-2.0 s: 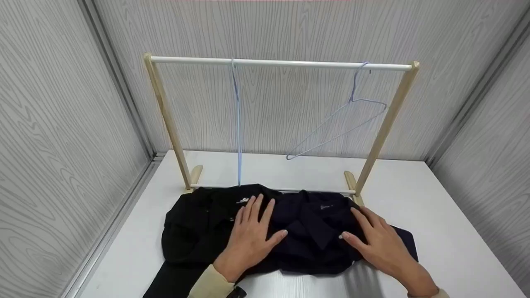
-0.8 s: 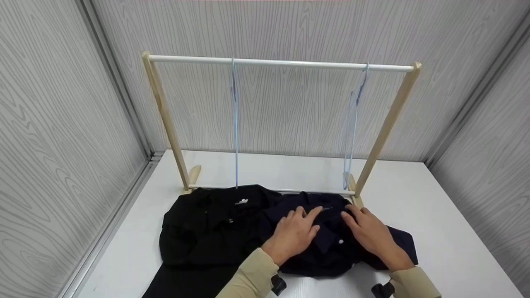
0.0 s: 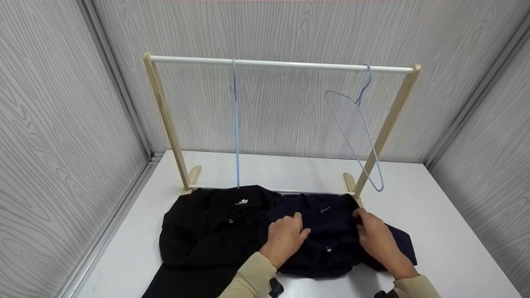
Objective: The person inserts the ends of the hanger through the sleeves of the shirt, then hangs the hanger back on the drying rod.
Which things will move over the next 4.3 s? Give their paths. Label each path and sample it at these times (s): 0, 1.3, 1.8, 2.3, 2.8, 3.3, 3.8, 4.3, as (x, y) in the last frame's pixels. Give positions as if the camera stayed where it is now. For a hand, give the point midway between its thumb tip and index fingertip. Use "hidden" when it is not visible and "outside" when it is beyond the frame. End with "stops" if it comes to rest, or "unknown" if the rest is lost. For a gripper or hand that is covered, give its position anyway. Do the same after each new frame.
left hand: (299, 223) (278, 192) (275, 192) (280, 195) (279, 200) (279, 202) stops
right hand: (353, 215) (357, 198) (352, 196) (352, 199) (348, 201) (386, 155) (381, 137) (378, 140)

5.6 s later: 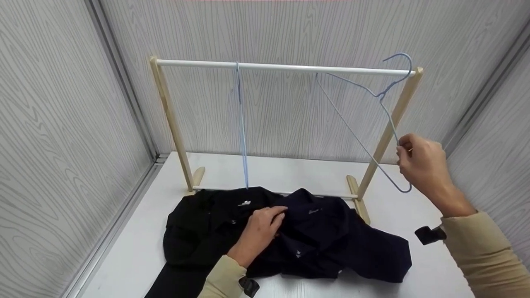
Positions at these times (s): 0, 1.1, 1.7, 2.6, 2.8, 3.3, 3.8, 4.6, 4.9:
light blue wire hanger: (370, 115) (371, 152) (367, 188) (348, 210) (344, 214) (329, 220) (325, 217) (320, 217) (317, 216)
left hand: (282, 207) (282, 209) (280, 209) (289, 200) (292, 200) (305, 200) (313, 197) (312, 203) (308, 201)
right hand: (394, 142) (416, 165) (415, 181) (395, 201) (387, 205) (372, 211) (370, 211) (366, 209) (375, 207)

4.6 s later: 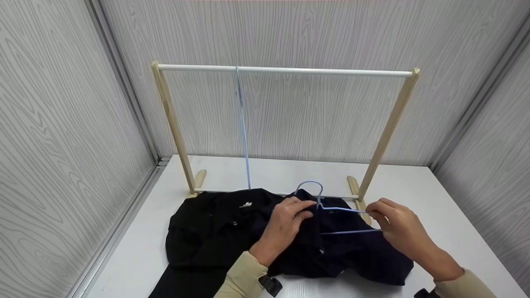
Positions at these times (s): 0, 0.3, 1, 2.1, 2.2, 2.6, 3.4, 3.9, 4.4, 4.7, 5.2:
light blue wire hanger: (320, 218) (318, 217) (313, 215) (310, 216) (310, 217) (309, 215) (310, 215) (313, 217) (319, 220) (325, 221) (330, 224)
left hand: (312, 204) (308, 202) (303, 199) (299, 201) (299, 201) (297, 199) (298, 204) (298, 205) (305, 209) (314, 209) (320, 210)
right hand: (366, 209) (375, 207) (385, 209) (362, 226) (367, 225) (386, 215) (400, 207) (400, 206) (392, 203) (372, 205) (344, 208)

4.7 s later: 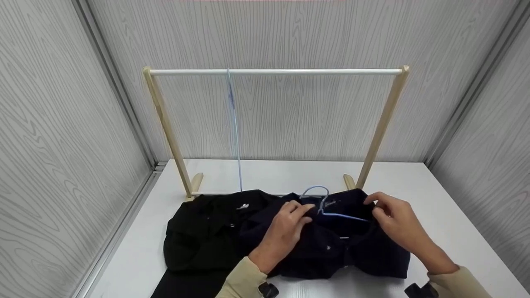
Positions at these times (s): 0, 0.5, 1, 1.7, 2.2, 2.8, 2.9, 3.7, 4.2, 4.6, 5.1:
light blue wire hanger: (321, 219) (327, 222) (329, 223) (345, 214) (341, 214) (337, 209) (338, 209) (334, 207) (338, 204) (344, 200) (349, 191)
navy button-up shirt: (328, 237) (325, 236) (325, 237) (326, 236) (325, 236) (325, 235) (325, 235) (324, 233) (325, 231) (328, 229) (330, 224)
left hand: (310, 208) (316, 209) (316, 209) (293, 204) (287, 205) (283, 203) (281, 203) (276, 200) (276, 197) (263, 200) (284, 184)
right hand: (367, 202) (339, 206) (332, 217) (352, 206) (353, 204) (364, 206) (367, 205) (377, 213) (384, 206) (393, 204) (398, 197)

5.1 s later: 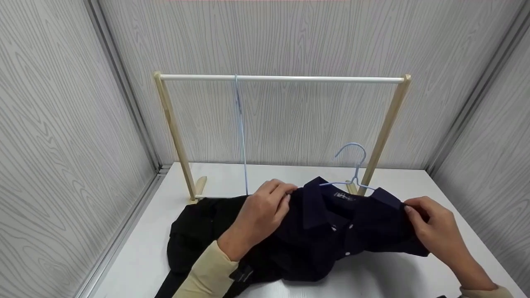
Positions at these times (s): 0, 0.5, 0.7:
left hand: (288, 187) (276, 124) (269, 106)

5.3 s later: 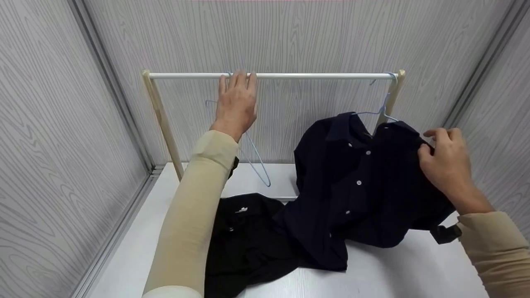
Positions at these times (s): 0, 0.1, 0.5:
right hand: (421, 136) (418, 134) (398, 135)

